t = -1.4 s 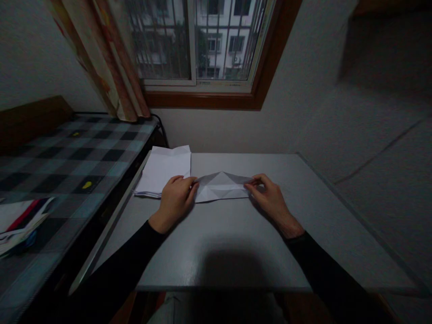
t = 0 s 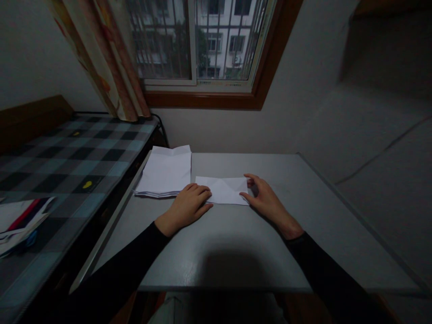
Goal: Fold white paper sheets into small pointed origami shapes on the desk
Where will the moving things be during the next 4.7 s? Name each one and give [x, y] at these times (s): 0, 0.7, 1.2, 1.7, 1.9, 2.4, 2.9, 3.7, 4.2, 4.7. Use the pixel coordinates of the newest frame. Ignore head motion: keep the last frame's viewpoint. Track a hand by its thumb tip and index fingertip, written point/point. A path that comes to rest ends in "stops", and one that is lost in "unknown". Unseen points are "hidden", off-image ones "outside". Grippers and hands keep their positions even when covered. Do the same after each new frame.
left hand: [212, 205]/[212, 197] [215, 207]/[215, 196] [209, 199]/[211, 197] [208, 196]/[211, 196] [207, 195]/[212, 194] [208, 197]/[212, 193] [207, 200]/[212, 198] [222, 231]/[227, 200] [223, 207]/[226, 188] [224, 205]/[225, 186]
right hand: [242, 193]/[243, 175] [238, 193]/[239, 195] [244, 185]/[245, 176] [238, 191]/[241, 174] [239, 188]/[241, 173] [239, 191]/[238, 193] [239, 195]/[241, 199] [234, 193]/[234, 174] [235, 188]/[238, 169] [238, 187]/[240, 187]

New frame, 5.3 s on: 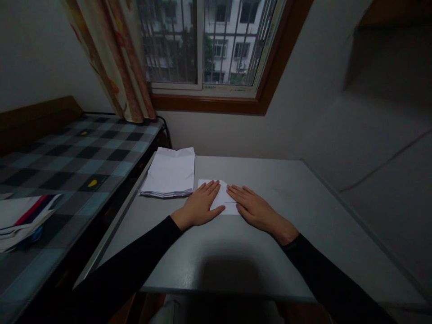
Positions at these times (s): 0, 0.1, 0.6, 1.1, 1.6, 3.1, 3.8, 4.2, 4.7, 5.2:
folded white paper sheet: [225, 198] [224, 199] [221, 199] [224, 199] [221, 197] [221, 203] [221, 202] [222, 203] [224, 208] [227, 200]
left hand: [224, 208]/[222, 186] [225, 209]/[222, 187] [223, 209]/[221, 186] [223, 209]/[220, 187] [221, 203]/[218, 185] [227, 222]/[224, 189] [225, 222]/[223, 191] [220, 221]/[223, 191] [214, 204]/[217, 204] [221, 218]/[228, 198]
right hand: [238, 206]/[224, 191] [233, 212]/[224, 191] [221, 194]/[217, 178] [231, 211]/[227, 191] [227, 199]/[220, 185] [224, 215]/[221, 191] [227, 203]/[223, 184] [228, 222]/[223, 191] [236, 204]/[235, 203] [236, 198]/[225, 185]

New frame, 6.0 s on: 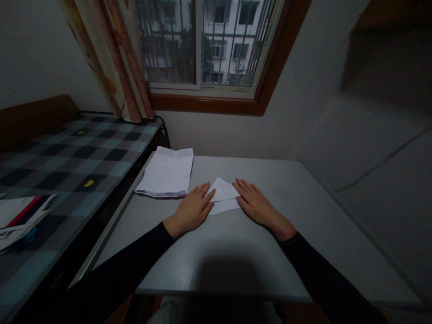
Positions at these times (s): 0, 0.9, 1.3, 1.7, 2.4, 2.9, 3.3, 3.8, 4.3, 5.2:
left hand: [213, 204]/[215, 191] [209, 199]/[213, 187] [208, 196]/[212, 196] [206, 200]/[213, 199] [206, 199]/[209, 200] [207, 197]/[208, 198] [208, 200]/[206, 201] [206, 197]/[204, 199] [204, 196]/[208, 192] [203, 196]/[210, 187]
right hand: [237, 198]/[231, 184] [235, 198]/[231, 188] [243, 195]/[236, 194] [246, 201]/[236, 199] [246, 200]/[242, 202] [243, 198]/[237, 192] [243, 197]/[234, 188] [248, 194]/[237, 189] [249, 195]/[237, 189] [246, 198]/[238, 187]

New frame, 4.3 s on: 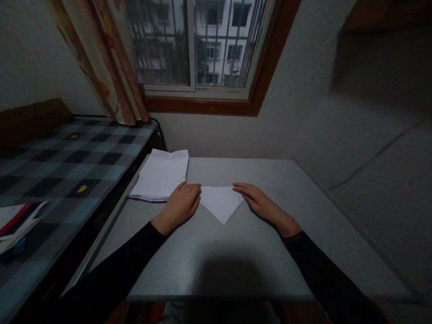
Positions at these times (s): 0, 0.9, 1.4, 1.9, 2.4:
left hand: [199, 197]/[202, 193] [198, 197]/[204, 188] [197, 197]/[204, 188] [198, 198]/[204, 193] [199, 205]/[212, 201]
right hand: [243, 195]/[231, 189] [239, 198]/[232, 188] [239, 198]/[232, 188] [240, 199]/[231, 193] [238, 208]/[222, 200]

